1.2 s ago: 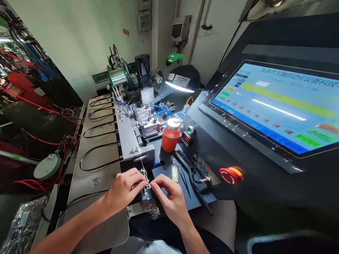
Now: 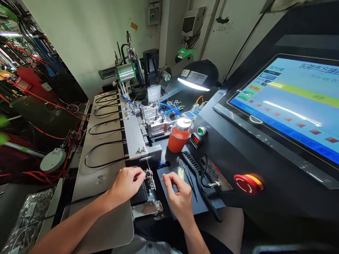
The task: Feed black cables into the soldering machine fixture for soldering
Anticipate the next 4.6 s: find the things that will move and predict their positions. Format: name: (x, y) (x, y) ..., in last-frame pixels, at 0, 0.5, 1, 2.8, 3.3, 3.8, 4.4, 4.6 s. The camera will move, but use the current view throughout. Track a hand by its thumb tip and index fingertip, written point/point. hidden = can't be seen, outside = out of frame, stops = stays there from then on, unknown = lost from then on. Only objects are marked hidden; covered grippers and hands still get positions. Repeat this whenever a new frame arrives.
black cable: (61, 208) (64, 207) (72, 194) (87, 169) (87, 169) (85, 177) (82, 184) (86, 185)
right hand: (165, 175)/(164, 186) (152, 167)/(157, 178) (153, 167)/(156, 177) (200, 173)/(188, 187) (198, 171)/(191, 193) (184, 184)/(184, 201) (157, 183)/(160, 194) (162, 182)/(161, 192)

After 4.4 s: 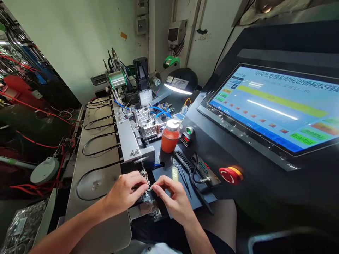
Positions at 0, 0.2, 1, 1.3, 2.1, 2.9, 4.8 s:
black cable: (77, 190) (81, 192) (76, 193) (77, 192) (69, 186) (76, 191) (78, 167)
left hand: (147, 184)/(147, 190) (150, 183)/(148, 190) (139, 174)/(141, 181) (140, 174)/(141, 181) (141, 179)/(145, 177) (137, 177)/(141, 178) (59, 155)/(61, 158)
right hand: (152, 184)/(155, 194) (156, 182)/(155, 192) (160, 176)/(162, 187) (157, 171)/(156, 181) (148, 169)/(151, 179) (153, 168)/(151, 176) (163, 186)/(161, 186)

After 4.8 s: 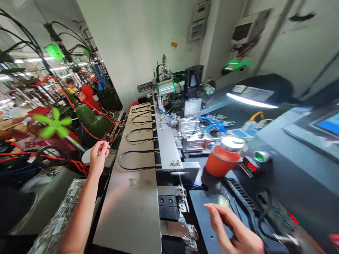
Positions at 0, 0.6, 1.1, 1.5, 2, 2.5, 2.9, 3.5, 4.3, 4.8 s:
black cable: (95, 185) (123, 184) (118, 186) (106, 182) (105, 183) (109, 179) (116, 178) (114, 176) (111, 164) (111, 164)
left hand: (111, 144)/(110, 147) (188, 200)/(189, 203) (189, 196)/(184, 206) (178, 184)/(176, 193) (177, 185)/(178, 193) (176, 185)/(178, 188) (179, 191)/(183, 192) (170, 186)/(168, 189) unknown
right hand: (210, 211)/(205, 209) (201, 204)/(201, 215) (194, 200)/(193, 217) (200, 195)/(198, 207) (200, 192)/(197, 202) (187, 181)/(189, 194) (188, 181)/(190, 195) (202, 195)/(190, 186) (219, 203)/(206, 207) (213, 200)/(203, 205)

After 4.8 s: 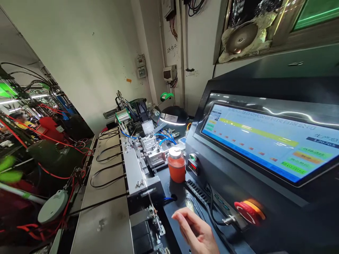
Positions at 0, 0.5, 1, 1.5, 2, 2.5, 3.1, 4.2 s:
black cable: (71, 214) (70, 215) (83, 224) (88, 233) (84, 231) (84, 230) (80, 230) (82, 228)
right hand: (176, 213)/(174, 223) (175, 219)/(173, 230) (163, 224)/(166, 238) (163, 222)/(161, 233) (173, 212)/(175, 226) (168, 210)/(170, 224) (157, 203)/(162, 217) (165, 212)/(156, 213)

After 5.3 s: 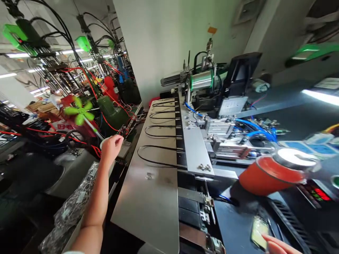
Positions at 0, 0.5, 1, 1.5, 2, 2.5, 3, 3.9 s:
black cable: hidden (108, 175) (110, 173) (137, 181) (136, 178) (125, 176) (129, 177) (136, 176)
left hand: (122, 140)/(123, 141) (117, 160)/(115, 161) (119, 131)/(121, 134) (221, 212)/(219, 217) (217, 205)/(211, 213) (204, 192)/(201, 200) (203, 190)/(201, 199) (203, 198)/(208, 198)

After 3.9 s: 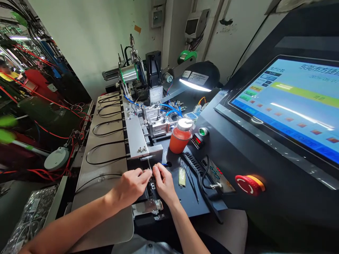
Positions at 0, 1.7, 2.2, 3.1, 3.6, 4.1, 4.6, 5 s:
black cable: (76, 192) (70, 171) (70, 171) (85, 181) (89, 185) (83, 182) stops
right hand: (154, 166)/(157, 177) (182, 180)/(175, 185) (174, 176)/(170, 184) (161, 181)/(160, 187) (161, 180)/(158, 189) (169, 172)/(168, 180) (166, 172)/(165, 181) (153, 166)/(157, 177)

